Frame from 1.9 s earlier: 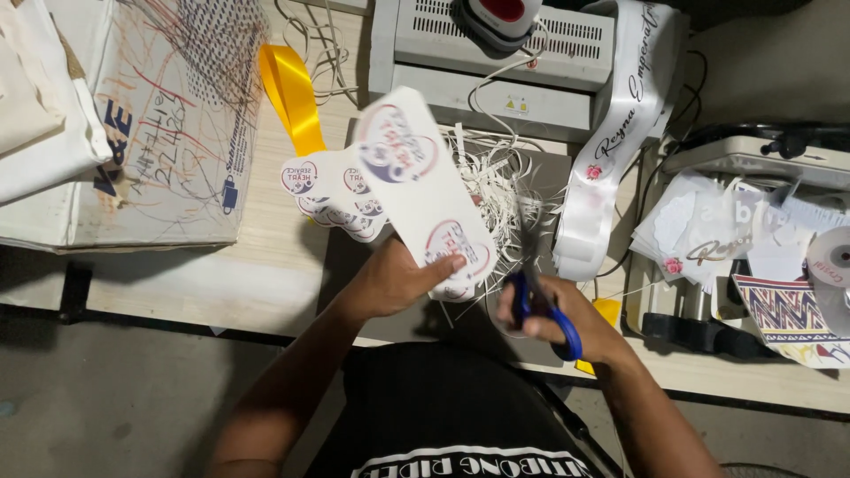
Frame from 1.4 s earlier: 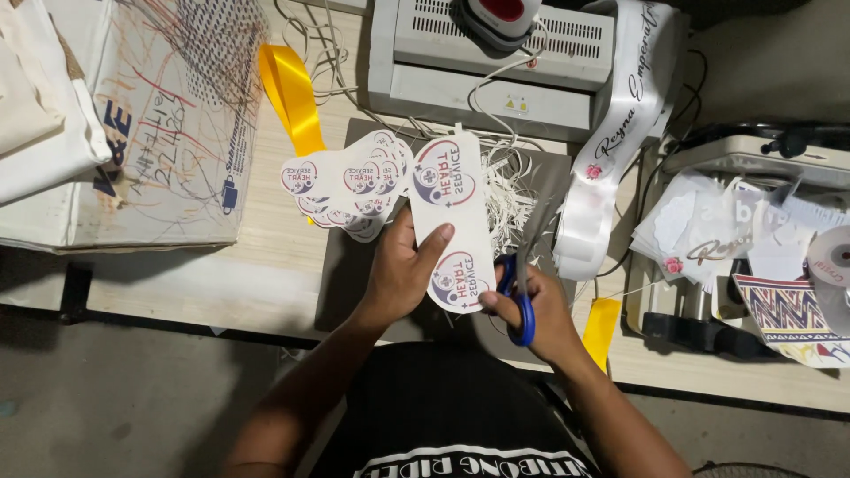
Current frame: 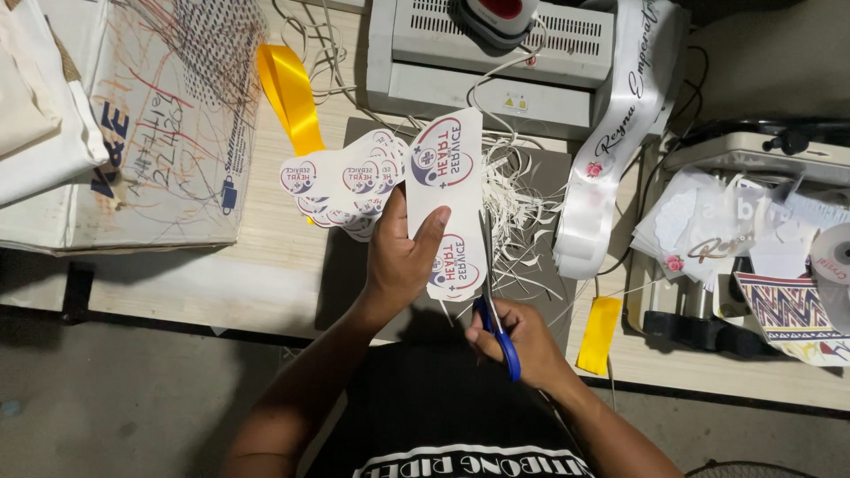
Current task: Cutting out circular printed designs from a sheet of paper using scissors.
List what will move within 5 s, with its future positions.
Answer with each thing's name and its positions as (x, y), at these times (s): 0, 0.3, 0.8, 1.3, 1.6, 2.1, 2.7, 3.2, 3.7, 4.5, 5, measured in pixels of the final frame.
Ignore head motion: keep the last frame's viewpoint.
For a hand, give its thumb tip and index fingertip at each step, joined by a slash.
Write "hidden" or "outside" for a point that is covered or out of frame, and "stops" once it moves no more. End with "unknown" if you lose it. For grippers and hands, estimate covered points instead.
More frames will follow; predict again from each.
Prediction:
blue-handled scissors: (487, 297) (490, 296) (515, 283) (524, 270) (527, 264) (551, 263) (576, 256) (565, 255) (564, 257) (530, 250) (520, 248)
paper strip with two heart logos: (446, 204) (451, 208) (478, 247) (479, 259) (470, 261) (452, 269) (444, 273) (452, 284) (450, 291) (440, 234) (349, 189)
left hand: (446, 211)/(438, 178) (453, 218)/(445, 185) (473, 252)/(471, 221) (476, 262)/(476, 230) (468, 261)/(472, 225) (448, 265)/(465, 229) (444, 270)/(457, 226) (454, 279)/(471, 242) (454, 284)/(472, 253) (421, 234)/(428, 229) (345, 203)/(350, 197)
right hand: (470, 337)/(478, 339) (470, 334)/(479, 336) (488, 310)/(480, 288) (495, 298)/(490, 284) (507, 302)/(515, 305) (547, 312)/(560, 314) (575, 324)/(575, 300) (574, 312)/(589, 299) (581, 306)/(601, 299) (499, 260)/(504, 257) (500, 270)/(516, 268)

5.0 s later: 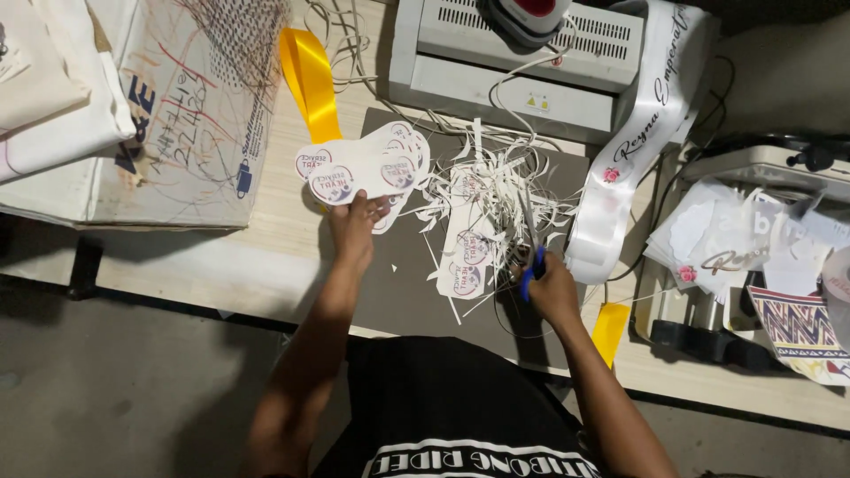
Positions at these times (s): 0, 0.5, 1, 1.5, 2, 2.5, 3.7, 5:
blue-handled scissors: (534, 247) (517, 258) (505, 264) (500, 263) (505, 262) stops
left hand: (361, 192)/(366, 185) (394, 232)/(374, 220) (465, 265)/(468, 235) (467, 263)/(471, 236) (470, 262)/(473, 233) (468, 263)/(470, 238) (471, 261)/(474, 235) (474, 264)/(480, 243)
right hand: (513, 269)/(528, 267) (518, 276)/(528, 267) (514, 290)/(527, 269) stops

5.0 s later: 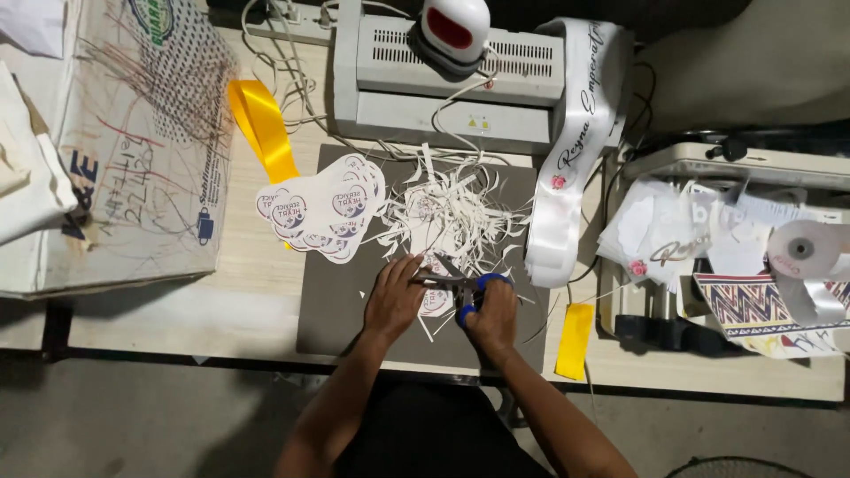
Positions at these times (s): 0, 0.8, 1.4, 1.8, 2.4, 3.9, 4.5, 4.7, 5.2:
blue-handled scissors: (462, 285) (456, 282) (461, 284) (473, 277) (504, 286) (418, 307) (432, 317) (439, 314) (470, 288)
paper strip with two heart logos: (424, 232) (424, 232) (424, 232) (427, 237) (451, 256) (371, 201) (371, 189) (372, 184) (432, 235)
left hand: (425, 289)/(428, 268) (420, 289)/(418, 276) (402, 290)/(406, 290) (405, 285)/(403, 279) (436, 327)/(437, 315) (397, 268)/(405, 255) (392, 271)/(404, 256) (389, 270)/(399, 254) (410, 294)/(418, 273)
right hand: (473, 311)/(485, 291) (470, 306)/(480, 284) (467, 308)/(475, 294) (463, 304)/(479, 282) (469, 296)/(465, 287) (387, 345)/(393, 333) (413, 348)/(420, 350) (421, 348)/(431, 351) (429, 308)/(438, 297)

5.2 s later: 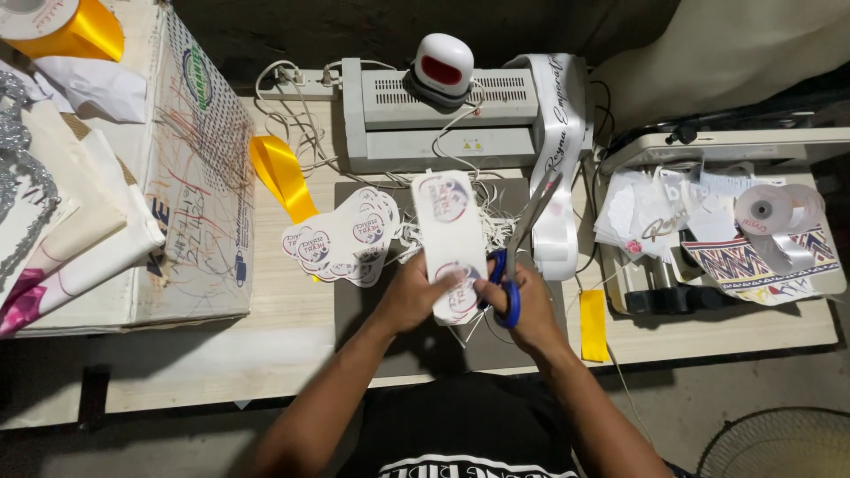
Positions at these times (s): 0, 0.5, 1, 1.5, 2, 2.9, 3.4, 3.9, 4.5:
blue-handled scissors: (509, 262) (483, 282) (489, 279) (495, 274) (511, 281) (515, 246) (470, 294) (467, 294) (480, 292)
paper strip with two heart logos: (450, 247) (441, 267) (442, 275) (432, 273) (421, 277) (432, 242) (380, 232) (386, 235) (385, 220)
left hand: (460, 275)/(461, 259) (442, 248)/(442, 230) (449, 253)/(451, 234) (443, 253)/(449, 238) (437, 257)/(447, 234) (446, 281)/(451, 260) (427, 249)/(425, 239) (437, 253)/(436, 243) (432, 253)/(432, 241)
right hand: (478, 283)/(481, 277) (466, 314)/(469, 307) (471, 311)/(472, 305) (485, 306)/(490, 311) (505, 313)/(519, 317) (483, 263)/(487, 267) (451, 324)/(453, 322) (448, 327)/(451, 326) (475, 328)/(481, 330)

